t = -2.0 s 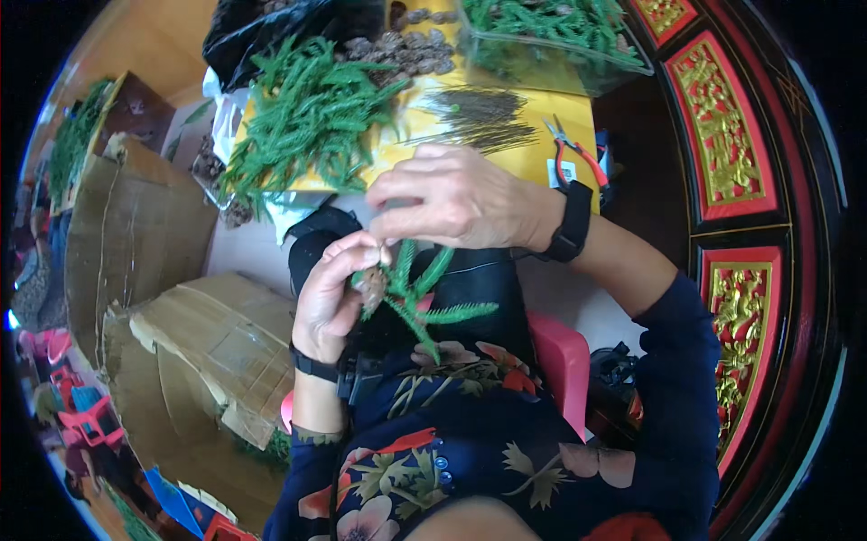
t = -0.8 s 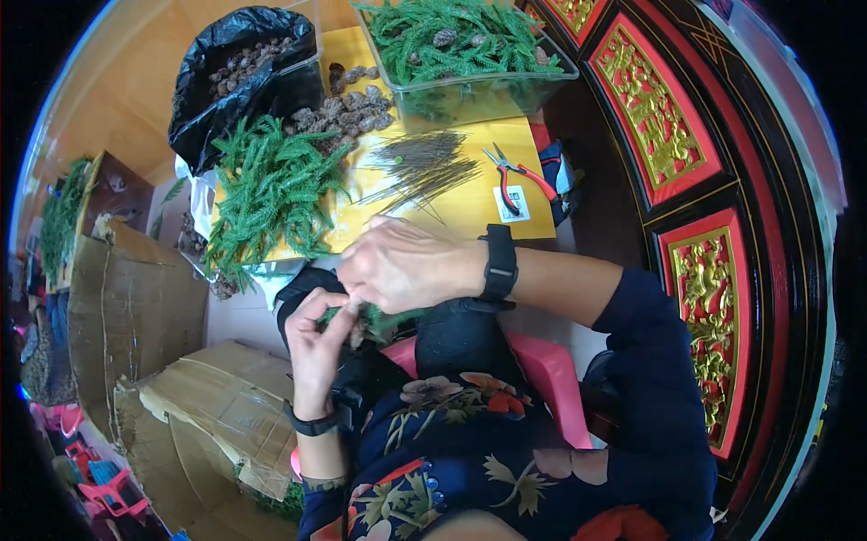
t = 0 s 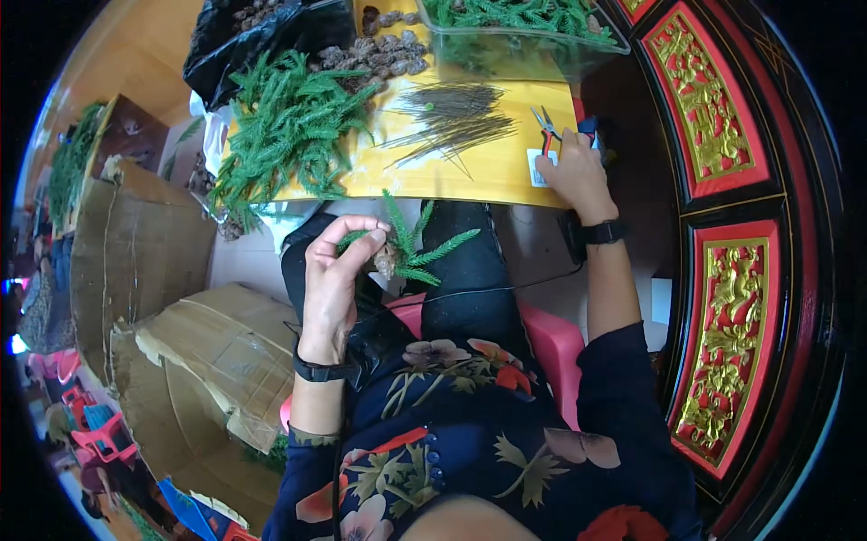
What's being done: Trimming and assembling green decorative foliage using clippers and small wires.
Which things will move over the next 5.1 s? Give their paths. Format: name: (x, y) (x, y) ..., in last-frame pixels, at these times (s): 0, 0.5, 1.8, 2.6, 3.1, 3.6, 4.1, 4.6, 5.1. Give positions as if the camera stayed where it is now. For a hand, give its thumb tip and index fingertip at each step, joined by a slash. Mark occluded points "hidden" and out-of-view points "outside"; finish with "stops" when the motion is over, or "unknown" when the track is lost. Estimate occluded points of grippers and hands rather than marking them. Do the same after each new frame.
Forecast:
green sprig with wired pine cone: (404, 257) (396, 259) (389, 298) (388, 298) (376, 249) (373, 245) (388, 246) (388, 253) (384, 252)
red-handled pliers: (550, 135) (551, 144) (418, 234) (412, 236) (408, 232) (416, 244) (415, 235) (416, 234) (409, 225)
left hand: (376, 237)/(379, 229) (373, 233)/(377, 228) (349, 250)/(362, 246) (354, 254)/(367, 252) (363, 229)/(368, 231) (353, 224)/(358, 227) (378, 238)/(374, 225) (365, 234)/(368, 219) (358, 230)/(363, 215)
right hand: (534, 162)/(565, 135) (550, 167)/(566, 145) (454, 249)/(429, 219) (445, 250)/(420, 223) (432, 250)/(442, 234) (429, 267)/(444, 247) (428, 257)/(440, 240) (427, 255)/(442, 240) (421, 245)/(438, 230)

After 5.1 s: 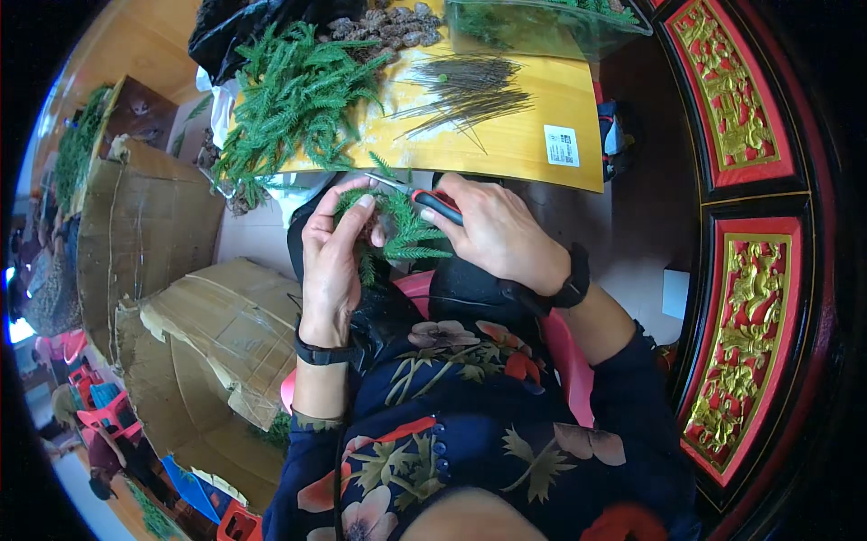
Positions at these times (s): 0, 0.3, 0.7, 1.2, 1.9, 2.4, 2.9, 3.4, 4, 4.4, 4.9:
green sprig with wired pine cone: (393, 225) (380, 221) (365, 220) (365, 214) (368, 220) (368, 221) (371, 223) (369, 223) (377, 229) (389, 233) (385, 231)
red-handled pliers: (420, 196) (397, 179) (401, 187) (401, 203) (400, 211) (401, 212) (398, 214) (389, 215) (408, 207) stops
left hand: (366, 201)/(373, 184) (340, 186)/(353, 181) (324, 185)/(329, 190) (331, 185)/(340, 185) (334, 187)/(346, 187) (336, 188)/(351, 182) (329, 191)/(350, 184) (322, 189)/(340, 183) (349, 199)/(356, 169) (358, 203)/(366, 177) (370, 229)/(363, 196)
right hand: (433, 219)/(451, 204) (432, 183)/(431, 169) (425, 206)/(434, 185) (409, 238)/(413, 227) (410, 255)/(410, 235) (412, 258)/(424, 237) (414, 253)/(424, 230) (409, 247)/(433, 230) (423, 238)/(440, 214) (434, 232)/(445, 210) (428, 226)/(438, 199)

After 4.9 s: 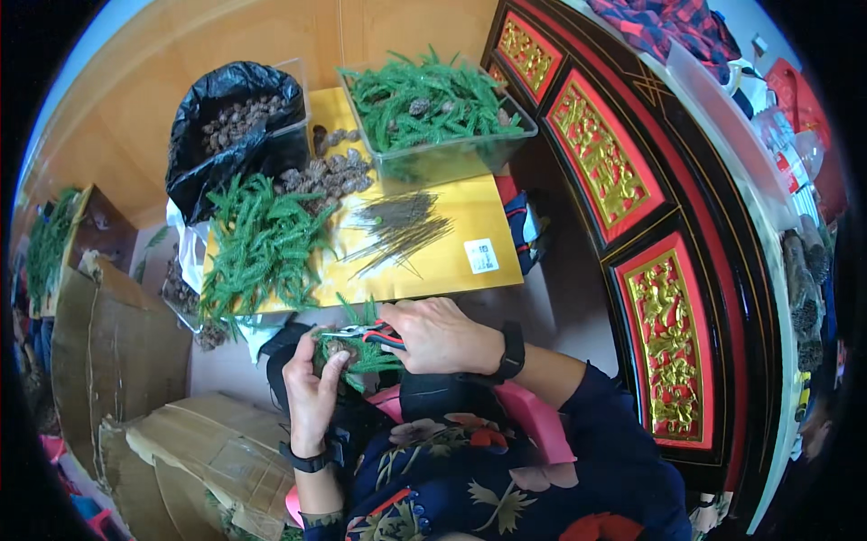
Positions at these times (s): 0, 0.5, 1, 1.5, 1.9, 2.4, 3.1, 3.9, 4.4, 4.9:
green sprig with wired pine cone: (355, 354) (422, 106) hidden hidden hidden hidden hidden hidden hidden hidden
red-handled pliers: (373, 333) (476, 110) (498, 72) (476, 222) stops
thin wire: hidden hidden hidden hidden hidden hidden (371, 280) (374, 282) (409, 266) (433, 250)
left hand: (343, 355)/(332, 329) (333, 350)/(315, 324) (336, 355)/(322, 330) (349, 350)/(339, 329) (393, 335)/(387, 303) (401, 302)/(404, 275) (390, 310)/(396, 289) (393, 314)/(400, 298) (398, 277)/(408, 263) (412, 258)/(415, 237)
right hand: (388, 345)/(392, 322) (464, 135)/(478, 142) (473, 66)/(488, 79) (461, 239)/(482, 222) (454, 244)/(482, 219) (456, 238)/(484, 210) (442, 258)/(446, 240) (439, 266)/(442, 249) (416, 278)/(414, 268) (446, 250)/(440, 250)

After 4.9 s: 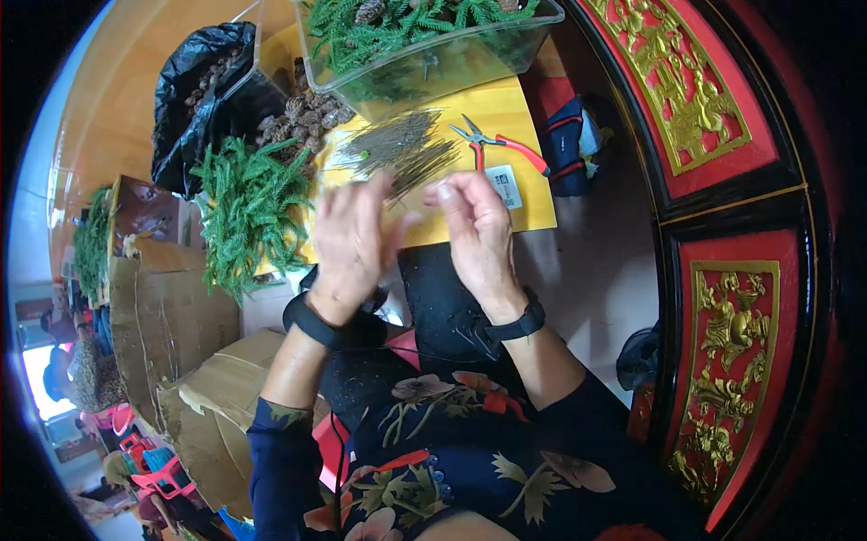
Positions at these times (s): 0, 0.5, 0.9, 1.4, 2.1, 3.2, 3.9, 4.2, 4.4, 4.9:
thin wire: (423, 191) (417, 188) (398, 194) (371, 222) (367, 234) (365, 252) (360, 251) (357, 252) (350, 254) (347, 256)
small brown pine cone: hidden hidden hidden (344, 233) (344, 252) (347, 256) (344, 255) (344, 257) (342, 261) (354, 266)
left hand: (395, 204)/(390, 180) (320, 148)/(320, 140) (312, 146)/(308, 139) (335, 246)/(337, 224) (355, 255)/(338, 226) (363, 265)/(338, 245) (320, 254)/(330, 236) (319, 256)/(334, 237) (314, 258)/(331, 238) (325, 262)/(348, 247)
right hand: (438, 190)/(433, 189) (434, 195)/(432, 195) (418, 204)/(414, 197) (395, 229)/(389, 220) (388, 238)/(385, 232) (386, 252)/(379, 244) stops

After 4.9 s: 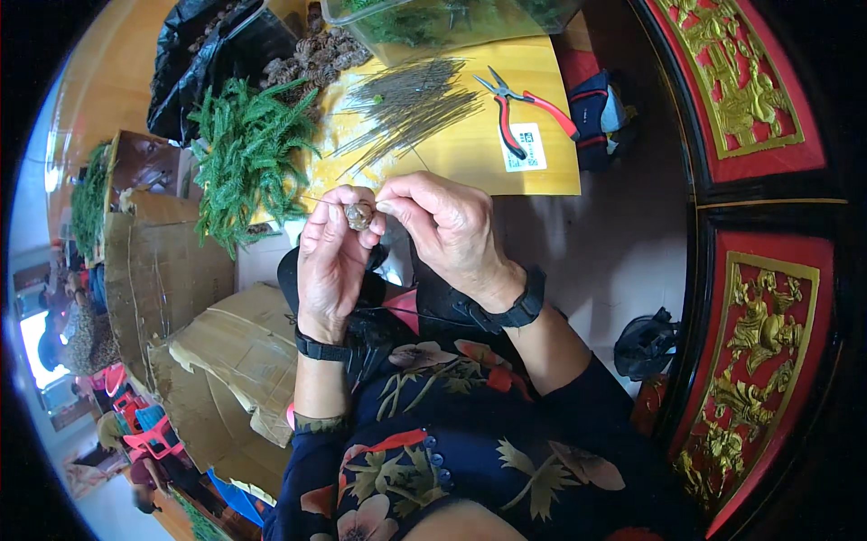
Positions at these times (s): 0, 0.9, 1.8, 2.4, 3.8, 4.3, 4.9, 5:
thin wire: (352, 203) (339, 210) (379, 208) (382, 200) (383, 194) (373, 197) (378, 209) (379, 210)
small brown pine cone: (359, 215) (362, 225) (370, 226) (381, 228) (377, 230) (369, 231) (378, 232) (378, 234)
left hand: (327, 208)/(354, 194) (330, 217)/(347, 210) (387, 226)/(355, 188) (369, 206)/(381, 188) (373, 206)/(382, 211) (359, 207)/(368, 215) (369, 214)/(380, 219) (370, 216)/(381, 221)
right hand: (393, 200)/(392, 193) (419, 167)/(418, 162) (384, 207)/(382, 200) (391, 204)/(389, 204) (394, 193)/(397, 191) (397, 197)/(392, 187) (399, 211)/(390, 205) (404, 207)/(391, 202)

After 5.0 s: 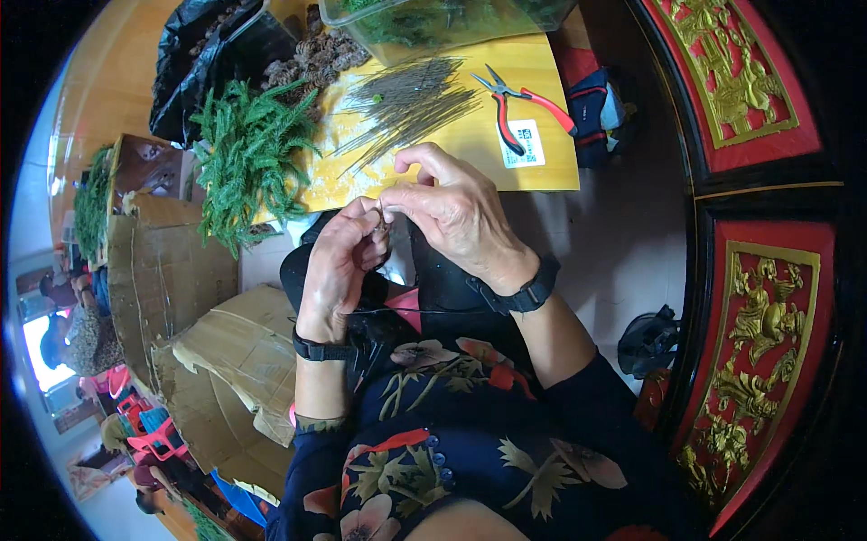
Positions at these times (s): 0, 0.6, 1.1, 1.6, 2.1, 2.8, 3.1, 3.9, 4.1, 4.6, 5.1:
thin wire: (379, 207) (382, 195) (412, 186) (399, 203) (398, 200) (382, 182) (382, 176) (402, 171) stops
small brown pine cone: (379, 231) (379, 229) (386, 222) (392, 216) (389, 217) (376, 206) (371, 202) (394, 202) stops
green foliage sprig: hidden hidden hidden hidden hidden hidden hidden (228, 154) (224, 146) (219, 147) (198, 144)
left hand: (371, 213)/(382, 218) (380, 205)/(382, 199) (408, 207)/(392, 191) (391, 213)/(377, 187) (378, 209)/(387, 194) (379, 197)/(350, 178) (389, 196)/(359, 175) (223, 170)/(211, 167) (218, 161)/(210, 159) (206, 160)/(196, 155) (191, 163)/(184, 155)
right hand: (404, 204)/(392, 199) (404, 201)/(391, 190) (430, 189)/(424, 184) (415, 199)/(404, 188) (409, 203)/(407, 193) (398, 192)/(397, 188) (398, 186)/(389, 183) (407, 179)/(397, 184) stops

